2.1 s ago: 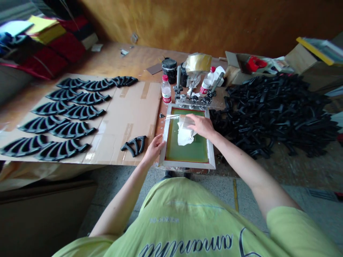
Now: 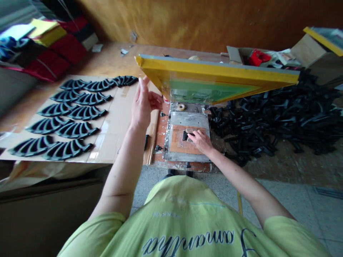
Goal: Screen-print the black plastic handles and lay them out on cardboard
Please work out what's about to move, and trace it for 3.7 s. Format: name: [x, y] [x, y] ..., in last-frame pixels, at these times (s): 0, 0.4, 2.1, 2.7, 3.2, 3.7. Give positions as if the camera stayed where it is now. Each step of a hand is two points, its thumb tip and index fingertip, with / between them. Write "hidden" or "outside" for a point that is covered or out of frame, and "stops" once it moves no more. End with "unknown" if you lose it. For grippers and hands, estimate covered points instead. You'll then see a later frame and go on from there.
yellow-edged screen printing frame: [206, 81] [192, 136] [204, 100] [202, 88] stops
black plastic handle: [189, 136] hidden [191, 137] [168, 144] [123, 157] [122, 151]
black plastic handle: hidden hidden hidden hidden [228, 138] [239, 132]
left hand: [142, 84]/[156, 88] [158, 130]/[164, 129] [151, 92]/[163, 94] [172, 142]/[174, 146] [127, 154]/[133, 158] [132, 151]/[127, 152]
right hand: [193, 139]/[188, 136] [219, 123]/[217, 123] [200, 130]/[204, 130] [191, 145]/[190, 146] [229, 141]/[227, 138] [238, 131]/[241, 125]

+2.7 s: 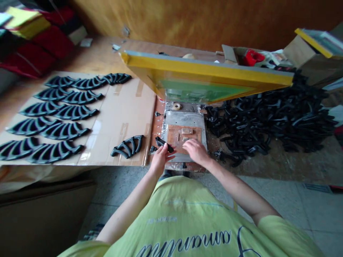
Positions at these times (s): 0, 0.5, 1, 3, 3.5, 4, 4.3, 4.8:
yellow-edged screen printing frame: [198, 80] [198, 80] [198, 80] [198, 80] [198, 80] [198, 80] [198, 80] [204, 94]
black plastic handle: [139, 143] [139, 143] [139, 142] [124, 90] [122, 88] [121, 87] [121, 87] hidden
black plastic handle: [133, 144] [133, 144] [133, 144] [120, 91] [118, 89] [117, 88] [117, 88] hidden
black plastic handle: [126, 147] [126, 147] [126, 147] [113, 89] [112, 88] [112, 89] [112, 89] hidden
black plastic handle: [120, 151] [120, 151] [120, 149] [108, 89] [106, 88] [107, 90] [107, 90] hidden
black plastic handle: [164, 144] [116, 158] [115, 152] [105, 91] [101, 90] [100, 91] [100, 91] hidden
black plastic handle: hidden [224, 137] [235, 132] hidden hidden [187, 137] stops
left hand: [167, 143]/[170, 147] [121, 155]/[127, 159] [126, 152]/[120, 153] [124, 100]/[122, 96] [121, 95]/[118, 94] [121, 95]/[116, 89] [135, 98]/[137, 98] [145, 86]/[158, 102]
right hand: [187, 146]/[186, 146] [225, 140]/[222, 137] [234, 131]/[236, 125] unknown

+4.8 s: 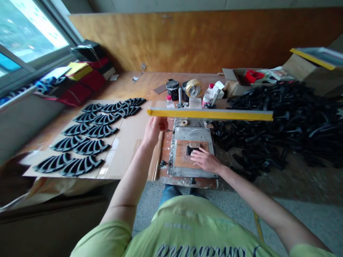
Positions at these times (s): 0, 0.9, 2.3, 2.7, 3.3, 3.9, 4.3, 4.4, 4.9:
yellow-edged screen printing frame: [206, 114] [193, 149] [201, 109] [201, 109] [201, 109] [199, 132] [197, 144] [194, 151] [192, 150]
wooden squeegee: [195, 104] [194, 157] hidden hidden hidden [193, 119] [193, 119] [193, 119] [190, 147]
black plastic handle: [192, 151] hidden [190, 148] hidden hidden [145, 156] stops
black plastic handle: hidden hidden hidden [237, 150] [200, 149] [193, 151] hidden hidden hidden
left hand: [158, 112]/[168, 123] [173, 155]/[171, 150] [184, 146]/[188, 151] unknown
right hand: [196, 162]/[192, 157] [196, 157]/[194, 158] [192, 152]/[195, 152] [233, 155]/[229, 151] [203, 146]/[206, 146] [195, 152]/[197, 150] [212, 142]/[212, 140] [217, 135]/[216, 133] [195, 149]/[193, 150]

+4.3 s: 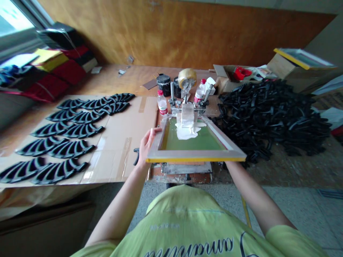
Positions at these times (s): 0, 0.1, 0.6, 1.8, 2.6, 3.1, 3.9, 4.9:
yellow-edged screen printing frame: [192, 139] [189, 147] [186, 146] [197, 98] [201, 99] [201, 99] [188, 146] [187, 146]
wooden squeegee: [188, 114] [188, 114] [185, 142] hidden hidden hidden [187, 129] [188, 138]
black plastic handle: hidden hidden hidden [188, 147] hidden hidden [130, 156] [130, 156]
black plastic handle: hidden hidden hidden hidden [226, 159] [194, 146] hidden hidden
left hand: [155, 131]/[161, 132] [161, 142]/[164, 141] [166, 151]/[164, 146] [147, 102]/[159, 105] unknown
right hand: [206, 137]/[205, 135] [210, 130]/[209, 128] [189, 145]/[187, 146] [195, 141]/[199, 141] [229, 162]/[222, 156] [198, 147]/[194, 143] [196, 130]/[195, 119] [185, 145]/[181, 140]

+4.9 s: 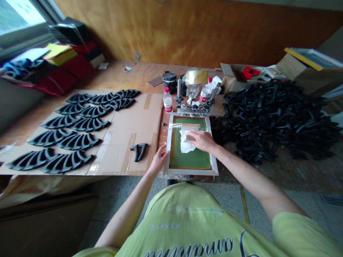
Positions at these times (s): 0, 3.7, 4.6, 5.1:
yellow-edged screen printing frame: [191, 144] [209, 97] stops
black plastic handle: hidden [239, 151] [204, 164] [204, 164]
left hand: [170, 151]/[168, 145] [135, 152]/[130, 157] [158, 121]/[161, 125] [165, 138]/[168, 144]
right hand: [189, 142]/[186, 137] [240, 154]/[236, 149] [196, 143]/[190, 142] [199, 166]/[196, 162]

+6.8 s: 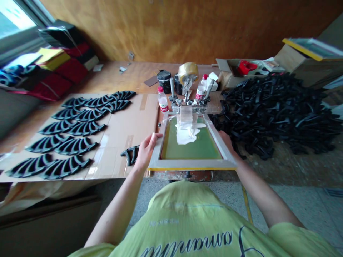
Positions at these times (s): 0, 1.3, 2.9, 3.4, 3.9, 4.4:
yellow-edged screen printing frame: [190, 141] [187, 145] [202, 96] [202, 96] [189, 141] [187, 143]
wooden squeegee: [186, 116] [185, 130] hidden hidden [184, 115] [187, 139]
black plastic handle: hidden hidden [222, 139] [186, 144] hidden hidden
left hand: [157, 134]/[162, 136] [166, 148]/[163, 143] unknown
right hand: [211, 137]/[206, 132] [186, 137]/[181, 129] [220, 139]/[222, 136] [188, 145]/[183, 144] [211, 131]/[206, 132] [189, 141]/[186, 142]

